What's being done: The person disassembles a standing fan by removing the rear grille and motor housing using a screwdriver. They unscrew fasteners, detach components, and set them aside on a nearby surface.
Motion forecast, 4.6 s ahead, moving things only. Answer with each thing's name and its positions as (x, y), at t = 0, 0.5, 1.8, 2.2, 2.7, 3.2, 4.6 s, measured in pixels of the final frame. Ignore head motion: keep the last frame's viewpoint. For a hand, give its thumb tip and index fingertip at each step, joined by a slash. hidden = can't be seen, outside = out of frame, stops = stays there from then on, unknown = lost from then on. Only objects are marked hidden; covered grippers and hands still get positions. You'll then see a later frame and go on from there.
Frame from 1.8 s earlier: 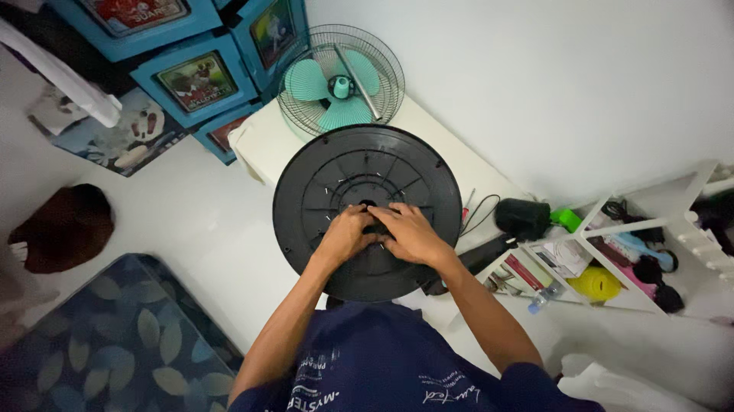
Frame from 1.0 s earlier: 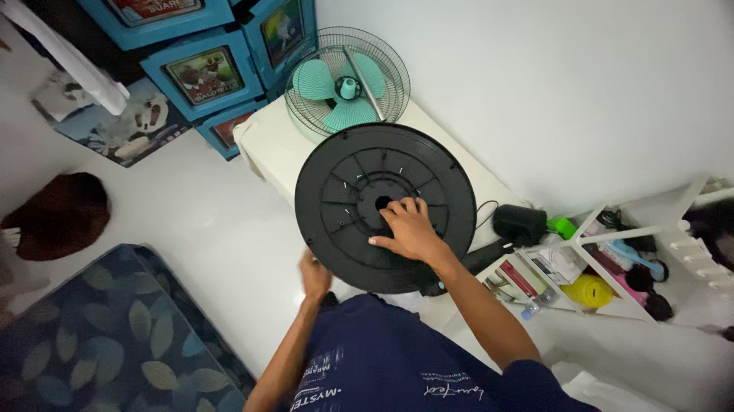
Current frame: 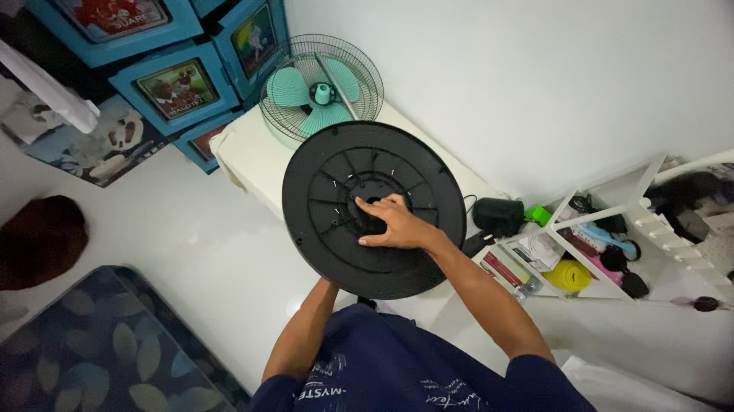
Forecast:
round black fan base: (374, 208) (389, 192) (407, 212) (395, 186) (369, 149) (343, 130) (342, 131)
black tapered fan stand pole: hidden hidden (261, 240) (261, 221) (263, 192) (266, 186) (263, 171)
left hand: (366, 225)/(357, 206) (346, 231)/(329, 209) (283, 249)/(268, 236) (282, 233)/(269, 221) (282, 204)/(274, 205) (284, 198)/(267, 182) (277, 187)/(264, 165)
right hand: (362, 244)/(356, 199) (376, 227)/(372, 185) (379, 232)/(387, 206) (367, 206)/(377, 184) (344, 169)/(352, 148) (316, 149)/(324, 130) (317, 148)/(328, 132)

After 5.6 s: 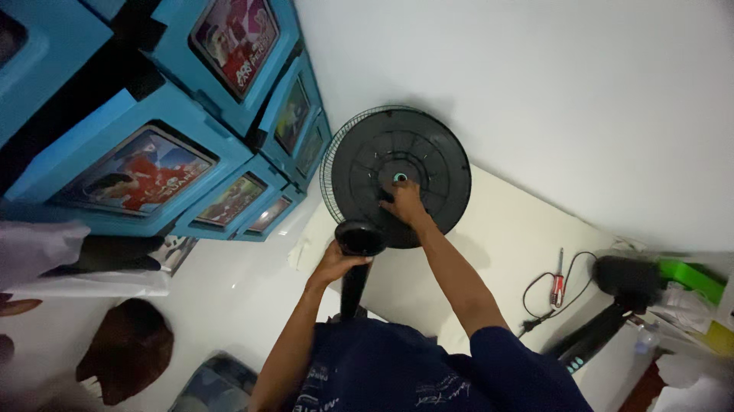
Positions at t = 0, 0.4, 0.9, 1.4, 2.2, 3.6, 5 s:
black tapered fan stand pole: (356, 269) (354, 260) (351, 261) (355, 255) (394, 187) (409, 172) (410, 170)
left hand: (377, 257)/(372, 229) (375, 242)/(365, 222) (378, 244)/(371, 223) (369, 231)/(363, 210) (397, 186)/(367, 172) (403, 214)/(384, 195) (429, 281)/(430, 265)
right hand: (376, 203)/(382, 182) (383, 200)/(391, 187) (391, 194)/(390, 179) (392, 204)/(393, 193) (395, 227)/(409, 206) (391, 217)/(403, 181) (470, 298)/(495, 278)

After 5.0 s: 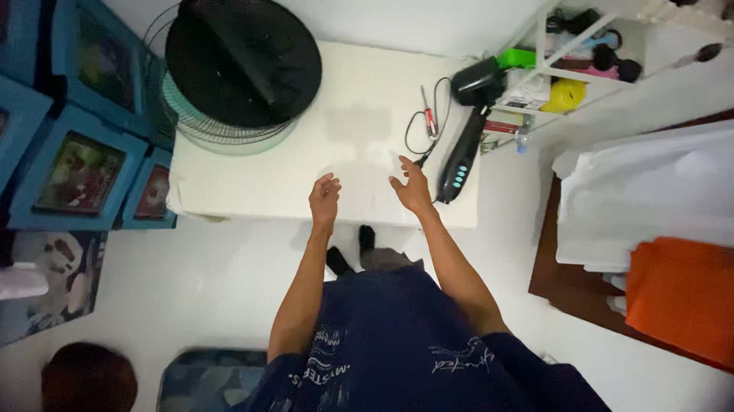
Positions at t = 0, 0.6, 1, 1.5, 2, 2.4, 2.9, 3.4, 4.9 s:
black fan motor housing with control column: (476, 120) (476, 120) (476, 120) (465, 123) (467, 121) (462, 119) (414, 123) (359, 127) (359, 156)
left hand: (339, 174)/(336, 162) (381, 161)/(382, 152) (419, 163)/(423, 152) (432, 198)/(419, 185) (436, 198)/(425, 192) (430, 187)/(426, 179) (361, 145)/(363, 136) (308, 147)/(323, 121) (327, 170)/(291, 163)
right hand: (384, 175)/(398, 148) (423, 167)/(441, 147) (437, 154)/(452, 135) (413, 152)/(421, 147) (420, 147)/(426, 140) (419, 158)/(428, 143) (401, 183)/(403, 149) (358, 187)/(353, 157) (358, 204)/(342, 170)

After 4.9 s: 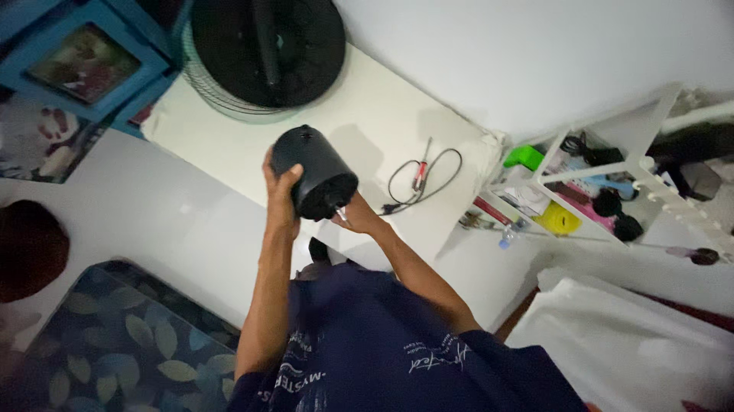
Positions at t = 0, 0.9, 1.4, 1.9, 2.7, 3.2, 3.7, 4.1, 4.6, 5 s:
black fan motor housing with control column: (314, 174) (307, 200) (326, 196) (337, 184) (340, 187) stops
red and white handled screwdriver: (422, 171) (425, 159) (423, 107) (382, 111) (358, 121) (329, 134) (331, 130) (334, 125) stops
left hand: (297, 169)/(276, 145) (291, 195)/(269, 170) (318, 189)/(298, 160) (328, 173)/(310, 145) (333, 179)/(315, 148) (334, 180)/(315, 151) (333, 173)/(317, 148) (331, 170)/(315, 146) (333, 169)/(318, 146) (343, 168)/(337, 138)
right hand: (323, 214)/(324, 175) (429, 159)/(437, 151) (471, 94)/(457, 95) (420, 79)/(412, 83) (378, 94)/(383, 93) (342, 135)/(341, 97) (339, 131)/(333, 100) (342, 125)/(339, 97) (344, 116)/(333, 69) (349, 118)/(336, 77)

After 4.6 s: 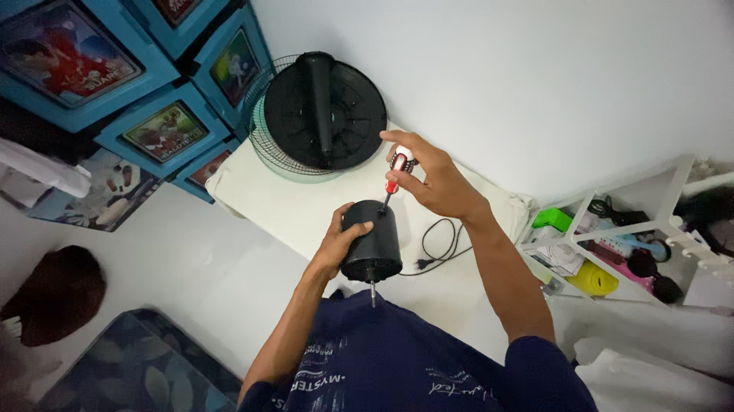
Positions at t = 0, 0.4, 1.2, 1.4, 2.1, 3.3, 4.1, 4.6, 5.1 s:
left hand: (368, 225)/(353, 204) (377, 224)/(372, 197) (386, 214)/(387, 206) (388, 213)/(386, 205) (395, 210)/(390, 207) (392, 214)/(392, 212) (390, 209)/(390, 207) (391, 216)/(390, 214) (389, 220)/(387, 219)
right hand: (389, 177)/(382, 138) (392, 178)/(383, 144) (392, 170)/(390, 141) (392, 166)/(388, 138) (400, 164)/(393, 137) (405, 166)/(395, 139) (402, 155)/(395, 127) (400, 174)/(397, 139) (398, 182)/(394, 146)

